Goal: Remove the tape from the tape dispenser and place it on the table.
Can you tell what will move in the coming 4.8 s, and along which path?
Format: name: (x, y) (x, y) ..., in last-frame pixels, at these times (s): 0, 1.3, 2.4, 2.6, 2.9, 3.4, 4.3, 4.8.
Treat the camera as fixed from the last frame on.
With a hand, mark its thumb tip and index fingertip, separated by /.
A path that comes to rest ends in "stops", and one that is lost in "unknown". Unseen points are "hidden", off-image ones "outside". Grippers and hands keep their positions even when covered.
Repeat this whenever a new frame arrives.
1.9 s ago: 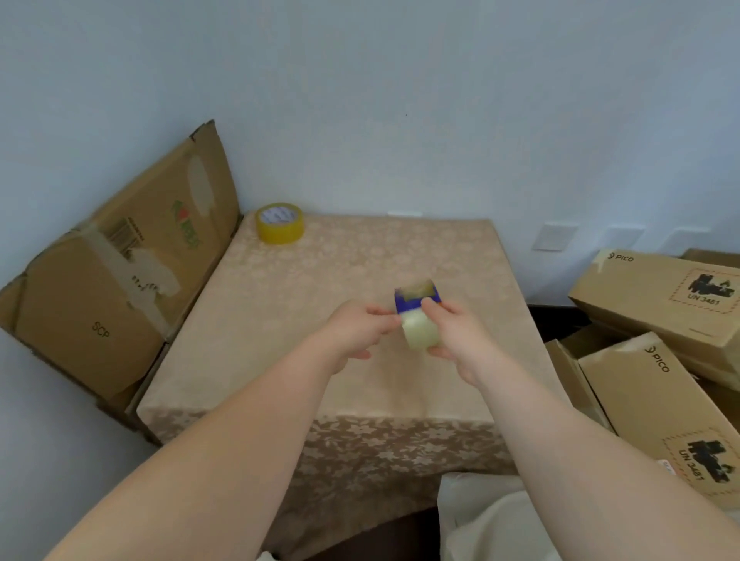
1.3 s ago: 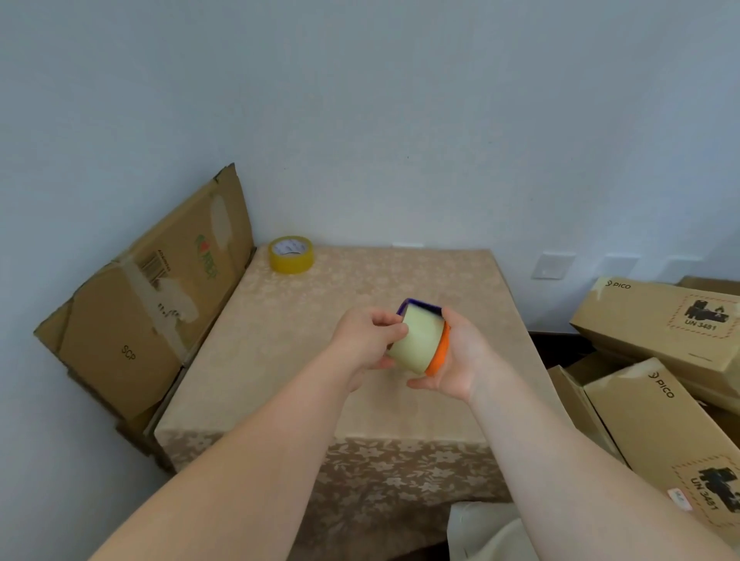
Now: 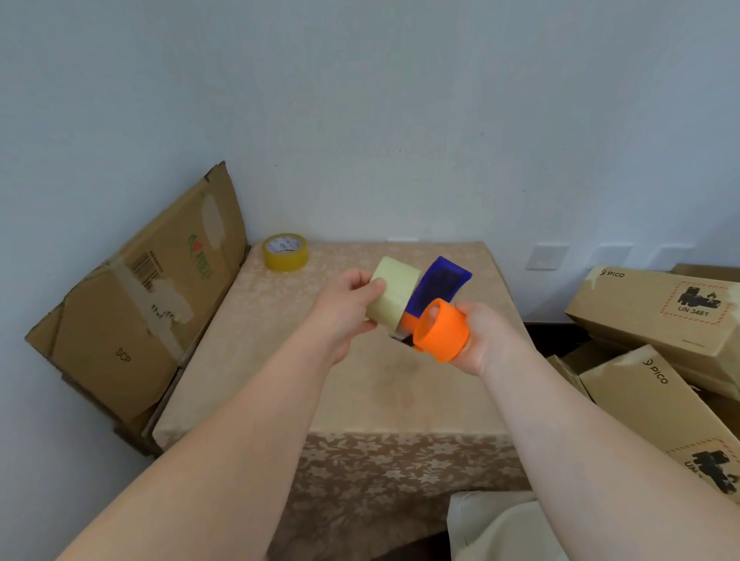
orange and blue tape dispenser: (437, 312) (437, 362) stops
thin pale tape roll: (393, 293) (400, 304) (390, 287) (394, 294) (387, 291) (391, 305) (392, 302) (406, 310)
left hand: (384, 282)/(382, 288) (382, 317)/(392, 301) (385, 297)/(387, 290) (388, 319)/(389, 308) (386, 292)/(389, 282) (390, 307)/(392, 303) (385, 300)/(398, 296) (391, 305)/(406, 301)
right hand: (456, 307)/(437, 310) (407, 292)/(403, 298) (390, 294)/(393, 290) (394, 290)/(398, 283) (385, 298)/(388, 291) (406, 267)/(417, 271) (374, 279)/(396, 246) (411, 279)/(405, 282)

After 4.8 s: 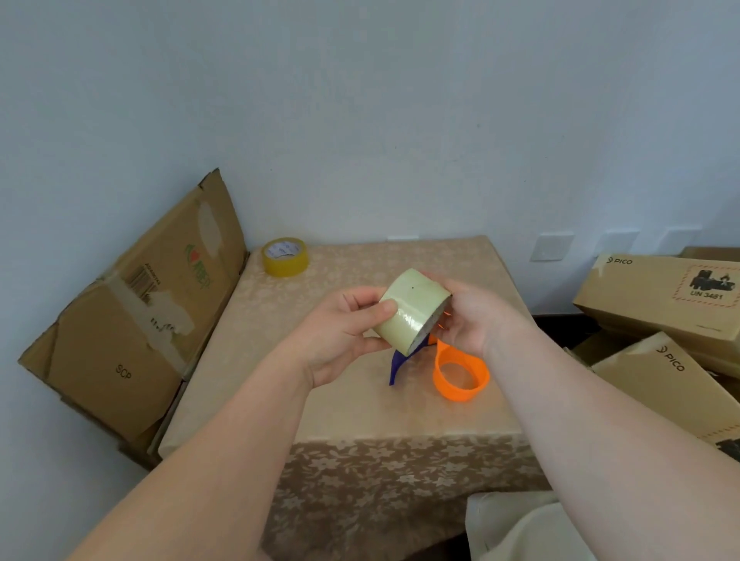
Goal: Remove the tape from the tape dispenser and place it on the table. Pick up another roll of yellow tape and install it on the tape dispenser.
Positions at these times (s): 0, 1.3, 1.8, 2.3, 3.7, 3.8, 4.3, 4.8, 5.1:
thin pale tape roll: (412, 310) (415, 252) (464, 242) stops
thick yellow tape roll: (284, 257) (284, 257) (284, 257) (284, 257) (328, 277) (336, 283) (347, 308) (366, 321) (360, 307)
left hand: (396, 306)/(412, 301) (396, 244)/(407, 244) (413, 240)/(414, 242) (390, 248)/(393, 247) (327, 266)/(323, 269) (332, 274)/(331, 275) (348, 333)/(345, 312) (360, 321)/(366, 326) (352, 303)/(356, 301)
right hand: (415, 278)/(410, 282) (424, 246)/(420, 245) (467, 244)/(476, 245) (430, 248)/(430, 251) (357, 257)/(351, 266) (358, 252)/(345, 264) (358, 286)/(350, 287) (377, 294)/(372, 297) (365, 319)/(363, 310)

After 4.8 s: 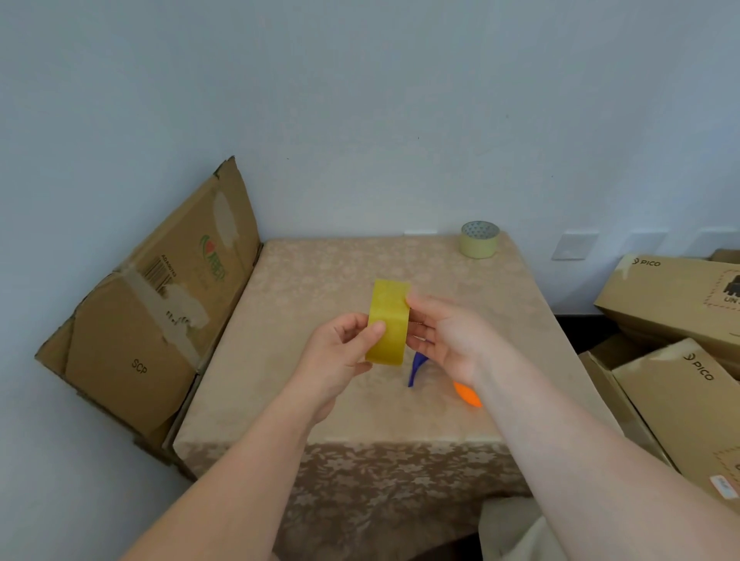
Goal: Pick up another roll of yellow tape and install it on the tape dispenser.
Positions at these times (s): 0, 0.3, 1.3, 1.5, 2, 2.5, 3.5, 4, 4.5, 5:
orange and blue tape dispenser: (458, 386) (458, 386) (458, 386) (469, 348) (472, 323) (430, 291) (410, 329) (415, 342) (429, 312) (432, 312)
thick yellow tape roll: (388, 322) (384, 308) (403, 326) (389, 336) (380, 343) (408, 331) (409, 346) (426, 343) (421, 314) (422, 316)
left hand: (384, 323)/(389, 328) (376, 304)/(379, 301) (413, 338)/(416, 325) (400, 327)/(403, 314) (385, 322)/(382, 320) (384, 301)/(394, 301) (392, 287)/(398, 302) (392, 290)/(402, 294) (396, 305)/(403, 300) (403, 285)/(401, 281)
right hand: (402, 294)/(398, 298) (390, 322)/(389, 312) (439, 303)/(428, 314) (462, 359)/(475, 366) (467, 331)/(453, 319) (430, 328)/(414, 312) (410, 291)/(379, 299) (414, 287)/(389, 303) (463, 256)/(420, 281) (436, 283)/(420, 292)

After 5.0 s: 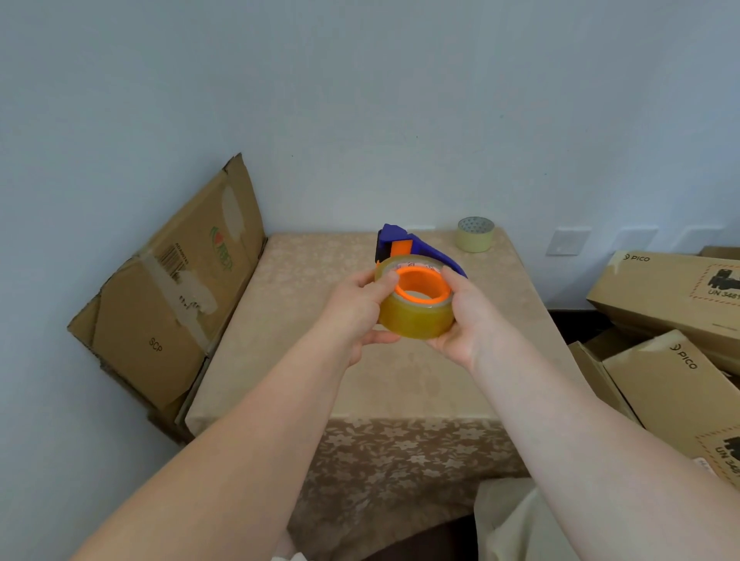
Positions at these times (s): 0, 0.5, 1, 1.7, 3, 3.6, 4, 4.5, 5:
orange and blue tape dispenser: (417, 271) (423, 265) (428, 264) (449, 259) (451, 279) (442, 273) (400, 286) (359, 261) (389, 262)
thick yellow tape roll: (416, 297) (418, 290) (428, 295) (441, 281) (428, 294) (405, 260) (410, 266) (394, 277) (403, 285)
left hand: (399, 268)/(398, 266) (449, 313)/(419, 256) (434, 290)/(411, 245) (472, 325)/(429, 242) (450, 327)/(430, 256) (449, 272)/(429, 251) (436, 308)/(424, 270) (403, 311)/(384, 299) (406, 324)/(396, 298)
right hand: (429, 267)/(415, 274) (439, 278)/(419, 280) (446, 283)/(426, 289) (483, 273)/(440, 274) (471, 275)/(428, 278) (425, 277)/(405, 287) (442, 258)/(441, 248) (403, 277)/(408, 280) (441, 253)/(443, 256)

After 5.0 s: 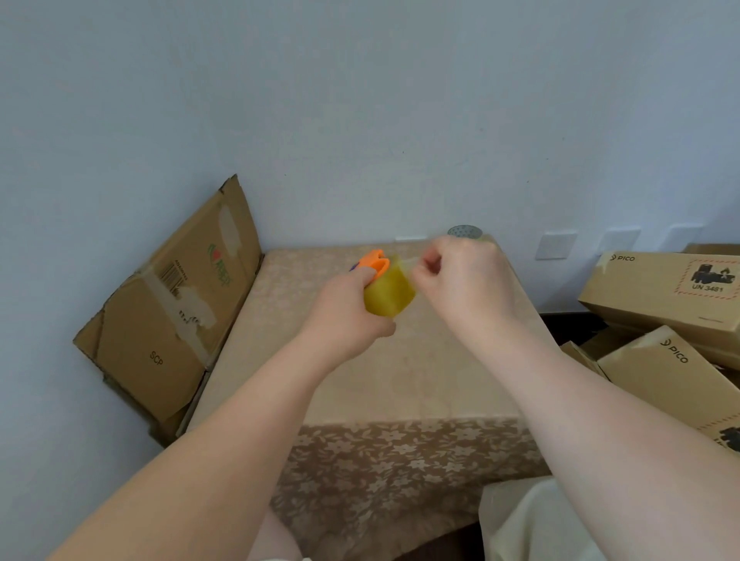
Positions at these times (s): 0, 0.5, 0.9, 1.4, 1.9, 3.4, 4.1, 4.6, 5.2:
orange and blue tape dispenser: (372, 264) (401, 284) (420, 264) (413, 269) (380, 317) (406, 286) (400, 307) (419, 289) (394, 294)
thick yellow tape roll: (390, 288) (375, 280) (394, 266) (379, 291) (359, 285) (414, 252) (417, 324) (401, 314) (386, 310)
left hand: (394, 324)/(384, 300) (377, 282)/(370, 250) (374, 268)/(393, 259) (353, 302)/(376, 276) (356, 269)/(356, 275) (361, 255)/(367, 275) (353, 249)/(355, 260) (378, 288)/(356, 267) (373, 299)/(365, 305)
right hand: (424, 256)/(426, 259) (455, 269)/(442, 268) (451, 235)/(407, 254) (422, 293)/(389, 262) (393, 370)/(369, 322) (394, 325)/(396, 291) (390, 341)/(397, 317) (423, 263)/(410, 291) (388, 303)/(395, 301)

